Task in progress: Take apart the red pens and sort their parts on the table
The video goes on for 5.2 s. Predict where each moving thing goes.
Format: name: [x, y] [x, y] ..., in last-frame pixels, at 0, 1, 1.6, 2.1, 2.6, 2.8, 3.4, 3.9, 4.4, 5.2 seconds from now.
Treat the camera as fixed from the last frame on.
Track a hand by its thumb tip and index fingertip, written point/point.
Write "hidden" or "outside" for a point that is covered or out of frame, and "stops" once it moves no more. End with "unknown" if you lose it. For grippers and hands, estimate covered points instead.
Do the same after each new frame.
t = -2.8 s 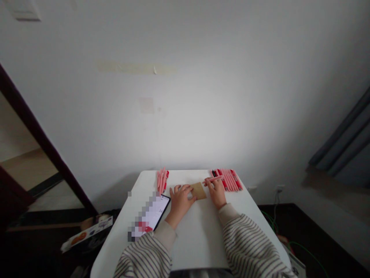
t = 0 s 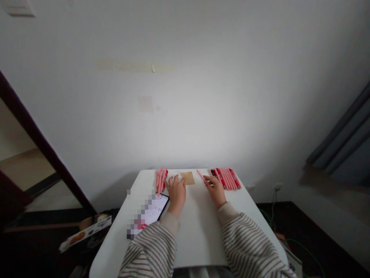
red pen: [204, 178] [199, 184] [206, 179] [215, 178] stops
left hand: [184, 182]/[185, 179] [190, 181]/[191, 180] [195, 175]/[196, 172] [210, 176]/[210, 170] [214, 178]/[215, 172] [213, 178]/[215, 172] [211, 177]/[210, 173] [210, 177]/[210, 171] [197, 180]/[197, 175] [184, 187]/[183, 186]
right hand: [205, 180]/[203, 177] [206, 188]/[202, 183] [215, 183]/[213, 181] [222, 180]/[221, 179] [220, 182]/[220, 180] [219, 183]/[219, 181] [220, 182]/[220, 181] [220, 182]/[220, 181] [215, 182]/[214, 179] [200, 188]/[197, 182]

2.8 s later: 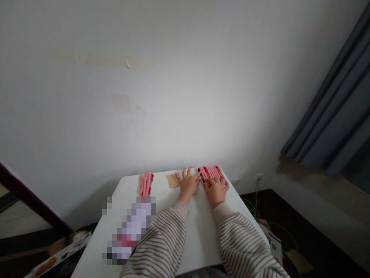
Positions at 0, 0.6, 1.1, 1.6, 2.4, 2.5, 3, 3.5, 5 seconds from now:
bunch of red pens: [146, 185] [146, 185] [146, 185] [146, 185] [146, 185] [146, 185] [147, 182] [147, 181] [157, 182]
left hand: [200, 178]/[201, 172] [198, 177]/[197, 173] [197, 177]/[197, 171] [183, 182]/[184, 177] [170, 191]/[170, 190] [169, 191]/[169, 190] [154, 191]/[154, 188] [150, 189]/[147, 184] [158, 189]/[154, 188]
right hand: [206, 182]/[206, 180] [207, 181]/[206, 180] [207, 181]/[207, 180] [202, 181]/[201, 179] [187, 189]/[184, 184] [187, 189]/[184, 184] [181, 186]/[178, 183] [179, 186]/[176, 184] [188, 186]/[185, 184]

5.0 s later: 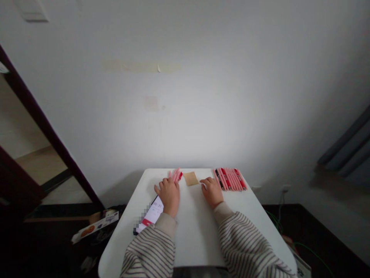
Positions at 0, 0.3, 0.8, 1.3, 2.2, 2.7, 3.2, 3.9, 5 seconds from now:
red pen barrel: hidden hidden hidden [187, 177] [199, 185] stops
left hand: [175, 182]/[171, 182] [175, 183]/[171, 182] [175, 184]/[173, 180] [182, 182]/[182, 180] [190, 187]/[191, 185] [189, 187]/[190, 186] stops

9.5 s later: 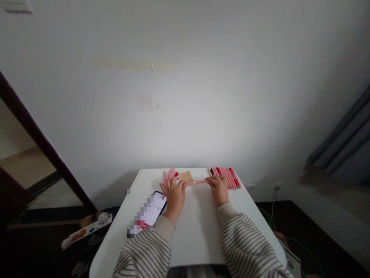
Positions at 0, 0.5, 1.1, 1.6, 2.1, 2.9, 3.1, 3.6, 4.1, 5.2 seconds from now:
red pen barrel: [201, 181] [204, 180] [205, 179] [205, 179] [204, 179] [199, 184] [196, 187] [195, 188] [196, 188] [200, 182]
pen tip section with white refill: [188, 184] [190, 182] [187, 181] [181, 183] stops
left hand: [184, 185]/[184, 184] [181, 185]/[182, 184] [180, 186]/[179, 185] [180, 187]/[177, 187] [181, 190]/[178, 188] [189, 193]/[189, 187] [189, 193]/[189, 189] [189, 192]/[189, 191] [189, 192]/[189, 190] [186, 189]/[185, 188]
right hand: [208, 178]/[205, 179] [211, 178]/[209, 178] [212, 178]/[209, 178] [210, 178]/[208, 178] [209, 178]/[208, 178] [204, 182]/[202, 181] [202, 185]/[199, 184] [201, 186]/[197, 184] [201, 185]/[197, 184] [206, 181]/[203, 180]

